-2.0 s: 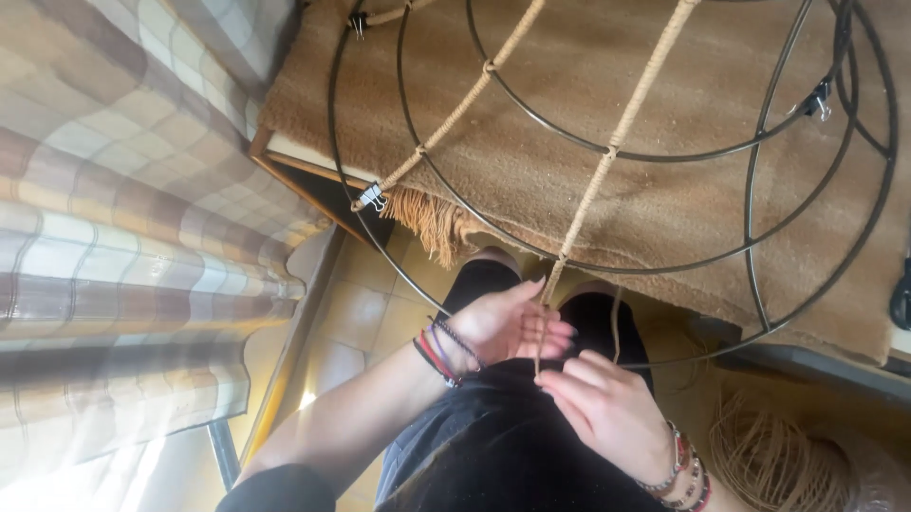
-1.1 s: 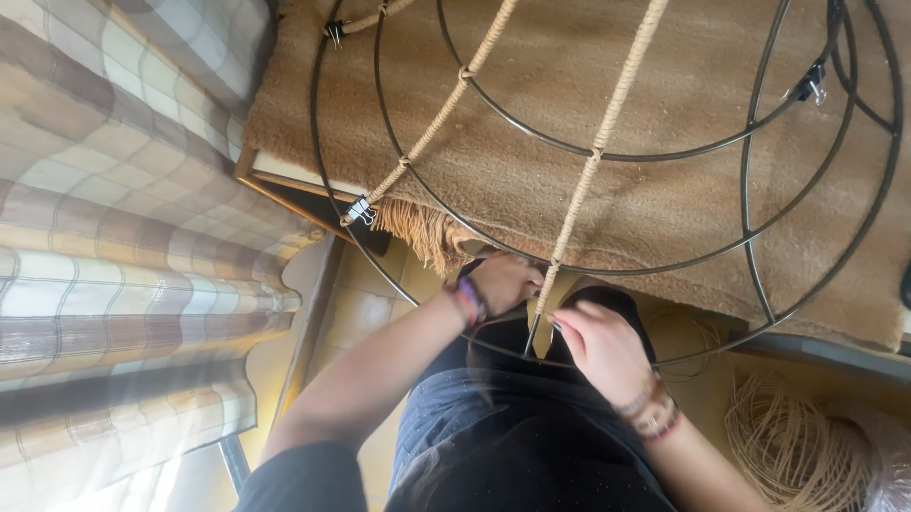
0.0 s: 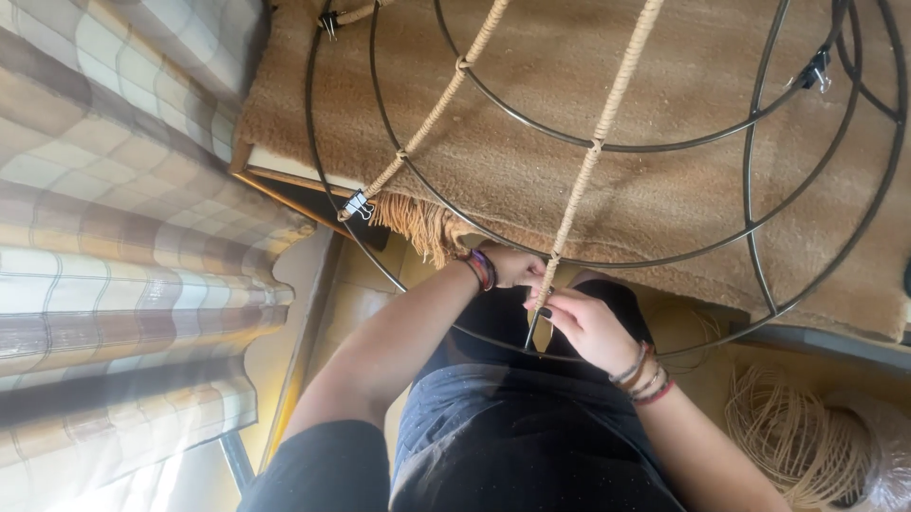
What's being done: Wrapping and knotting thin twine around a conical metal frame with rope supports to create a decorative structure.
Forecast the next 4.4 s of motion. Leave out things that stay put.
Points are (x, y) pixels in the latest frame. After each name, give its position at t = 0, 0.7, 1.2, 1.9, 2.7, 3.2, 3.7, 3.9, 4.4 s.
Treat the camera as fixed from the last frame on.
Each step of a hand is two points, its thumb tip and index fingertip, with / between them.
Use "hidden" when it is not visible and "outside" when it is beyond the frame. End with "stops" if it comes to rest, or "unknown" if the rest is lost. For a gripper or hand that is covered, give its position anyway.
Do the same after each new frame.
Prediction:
thin tan twine strand: (535, 289) (527, 409) (473, 393) (420, 368) (507, 391) (509, 297) (558, 350) (508, 400) (460, 329)
left hand: (547, 291)/(546, 285) (553, 322)/(532, 338) (511, 312)/(509, 307) (526, 296)/(521, 305) (531, 313)/(532, 338) (520, 294)/(518, 310) (532, 319)/(542, 338) (542, 321)/(540, 341) (539, 311)/(529, 313)
right hand: (539, 306)/(529, 299) (540, 419)/(538, 419) (537, 296)/(528, 290) (541, 294)/(524, 291) (538, 400)/(530, 402) (545, 311)/(525, 295) (551, 372)/(541, 365) (531, 415)/(530, 414) (539, 327)/(526, 313)

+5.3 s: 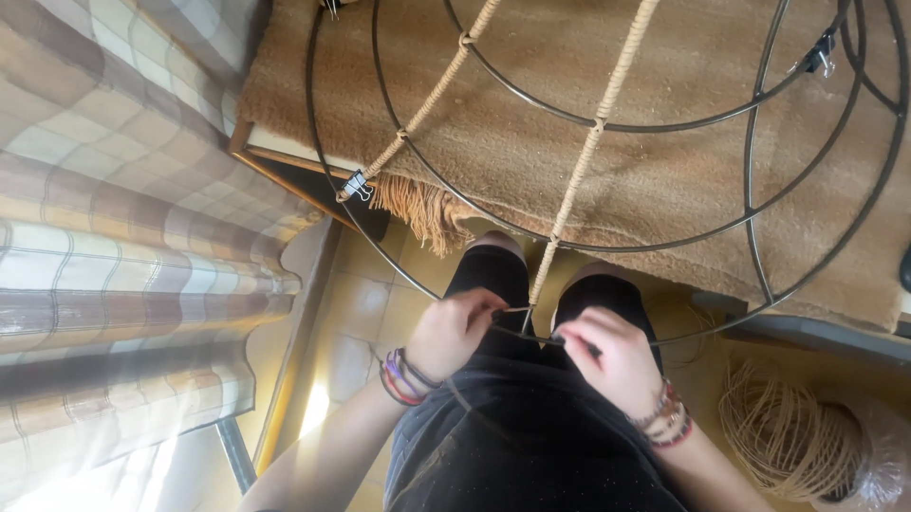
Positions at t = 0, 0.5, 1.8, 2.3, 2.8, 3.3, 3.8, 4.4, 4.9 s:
thin tan twine strand: (463, 391) (496, 300) (553, 332) (504, 393) (506, 306) (502, 328) (424, 365) (531, 297) (614, 316)
left hand: (493, 313)/(501, 308) (487, 295)/(475, 294) (515, 285)/(517, 277) (509, 337)/(509, 321) (500, 300)/(488, 307) (495, 319)/(494, 355) (511, 345)/(511, 354) (534, 295)/(525, 297) (518, 343)/(500, 338)
right hand: (564, 335)/(560, 336) (559, 312)/(552, 310) (561, 338)/(560, 343) (549, 382)/(551, 385) (558, 303)/(557, 309) (552, 308)/(555, 316) (549, 306)/(557, 318) (543, 318)/(540, 312) (549, 346)/(557, 349)

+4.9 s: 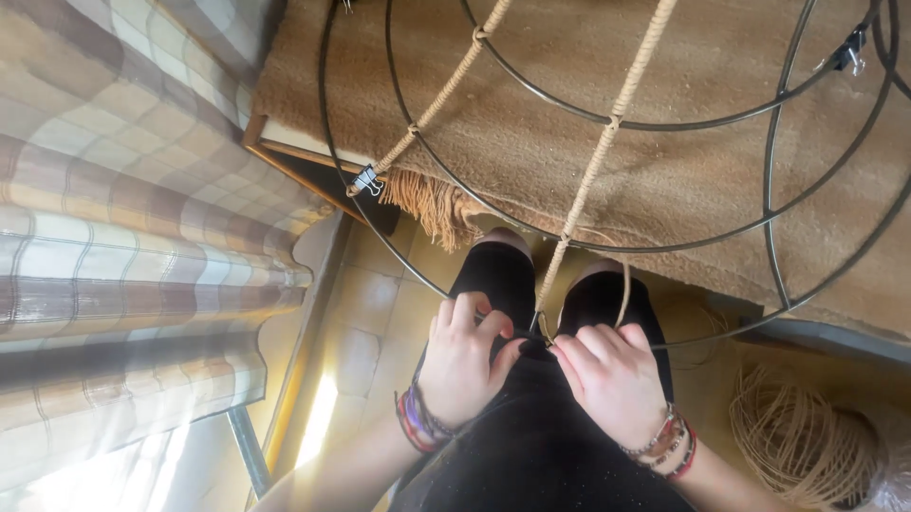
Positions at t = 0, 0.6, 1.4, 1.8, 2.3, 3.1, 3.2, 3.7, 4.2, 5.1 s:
thin tan twine strand: (621, 316) (494, 413) (533, 306) (559, 350) (511, 317) (603, 286) (609, 311) (507, 332) stops
left hand: (523, 340)/(505, 335) (512, 336)/(523, 325) (532, 307)/(524, 311) (500, 309)/(507, 331) (509, 316)/(508, 313) (520, 277)/(518, 268) (511, 330)/(516, 339) (506, 335)/(496, 334) (517, 330)/(515, 349) (504, 337)/(499, 340)
right hand: (554, 345)/(562, 347) (554, 350)/(560, 349) (550, 325)/(543, 314) (570, 351)/(572, 359) (560, 322)/(560, 324) (568, 344)/(559, 339) (548, 363)/(556, 367) (557, 331)/(555, 318) stops

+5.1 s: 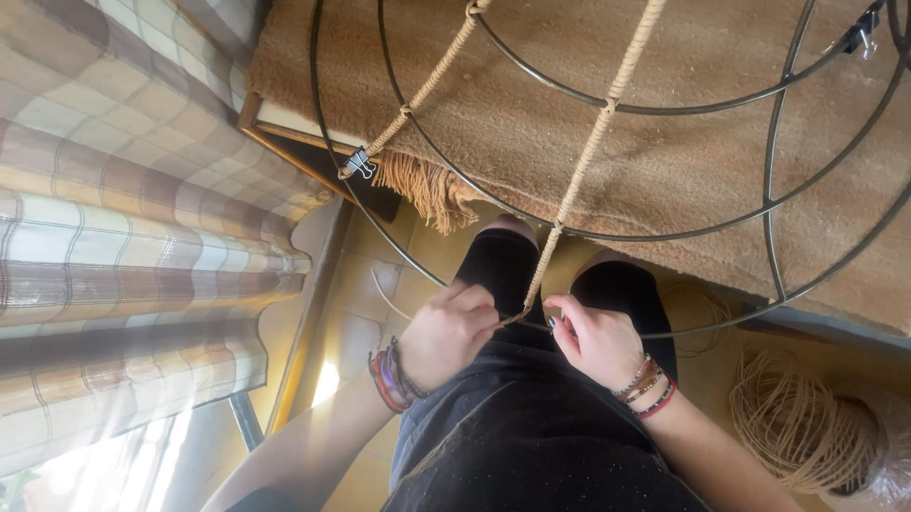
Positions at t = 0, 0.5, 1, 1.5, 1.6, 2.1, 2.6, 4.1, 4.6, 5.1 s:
thin tan twine strand: (498, 324) (527, 299) (525, 356) (468, 396) (460, 400) (525, 301) (596, 304) (531, 311) (588, 333) (530, 368)
left hand: (498, 325)/(493, 328) (536, 302)/(523, 300) (526, 320)/(540, 333) (522, 316)/(516, 332) (516, 323)/(509, 334) (523, 303)/(509, 292) (509, 301)/(510, 298) (536, 306)/(529, 296) (502, 321)/(502, 337) (522, 324)/(524, 336)
right hand: (556, 323)/(549, 305) (556, 314)/(536, 303) (516, 372)/(533, 361) (553, 305)/(557, 312) (555, 308)/(559, 314) (557, 311)/(534, 299) (549, 343)/(537, 341) (550, 314)/(536, 316) (534, 342)/(533, 336) (551, 324)/(543, 313)

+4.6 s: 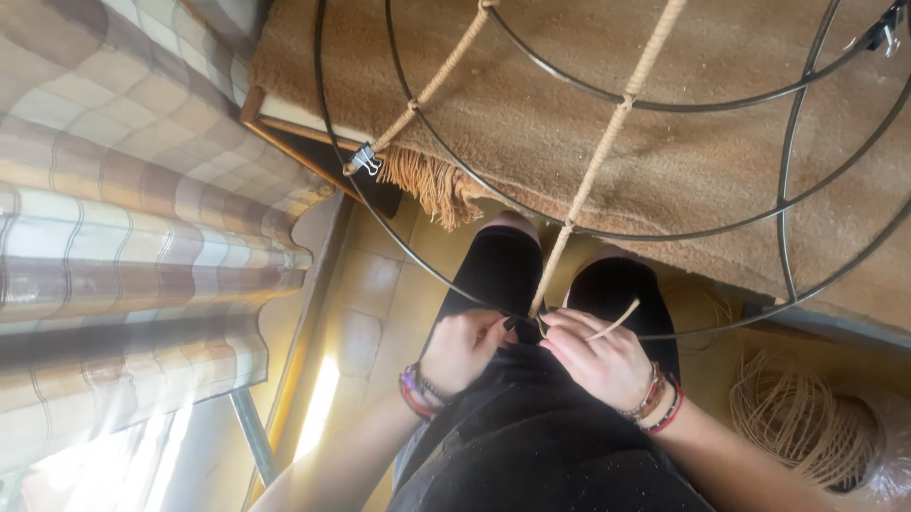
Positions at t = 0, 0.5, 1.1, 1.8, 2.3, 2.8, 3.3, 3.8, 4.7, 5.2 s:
thin tan twine strand: (598, 333) (538, 367) (497, 328) (530, 314) (532, 319) (533, 318) (560, 285) (550, 275) (537, 293) (531, 303)
black binder clip: (883, 33) (883, 33) (883, 33) (883, 33) (883, 33) (883, 33) (883, 33) (883, 33) (714, 242) (550, 276)
left hand: (509, 319)/(509, 335) (529, 323)/(530, 334) (493, 318)/(488, 287) (524, 301)/(515, 310) (543, 326)/(534, 335) (545, 297)/(533, 297) (539, 322)/(533, 324) (567, 280)/(565, 277) (546, 272)/(553, 240) (565, 266)/(549, 233)
right hand: (543, 341)/(542, 335) (560, 323)/(552, 312) (522, 328)/(542, 332) (529, 324)/(548, 333) (560, 303)/(554, 304) (538, 309)/(532, 327) (547, 309)/(536, 311) (618, 283)/(612, 272) (728, 261)/(719, 233) (553, 300)/(553, 283)

